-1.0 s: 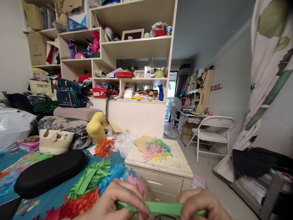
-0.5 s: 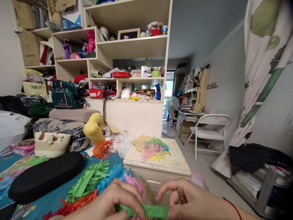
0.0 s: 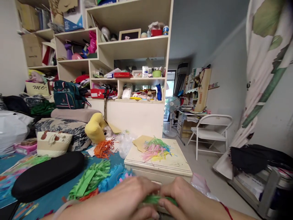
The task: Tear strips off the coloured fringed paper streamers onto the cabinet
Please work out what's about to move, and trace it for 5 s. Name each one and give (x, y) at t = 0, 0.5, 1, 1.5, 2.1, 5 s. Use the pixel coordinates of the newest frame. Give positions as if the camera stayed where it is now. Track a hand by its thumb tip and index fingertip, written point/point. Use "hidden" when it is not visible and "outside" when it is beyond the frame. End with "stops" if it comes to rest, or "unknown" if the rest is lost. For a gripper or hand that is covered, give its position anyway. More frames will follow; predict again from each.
folded green paper streamer: (156, 200) (161, 206) (160, 206) (157, 200) (152, 210) hidden
left hand: (152, 215)/(161, 195) (157, 208)/(159, 208) (154, 204)/outside (145, 201)/(152, 198) (149, 209)/(156, 218) unknown
right hand: (164, 203)/(163, 216) (171, 205)/outside (165, 202)/(157, 201) (177, 204)/(166, 206) outside/(160, 211) (115, 153)/(114, 157)

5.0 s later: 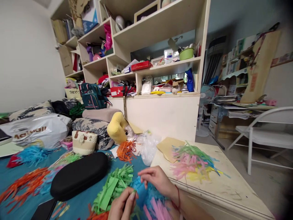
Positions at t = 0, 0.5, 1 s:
right hand: (138, 170)/(136, 173) outside outside

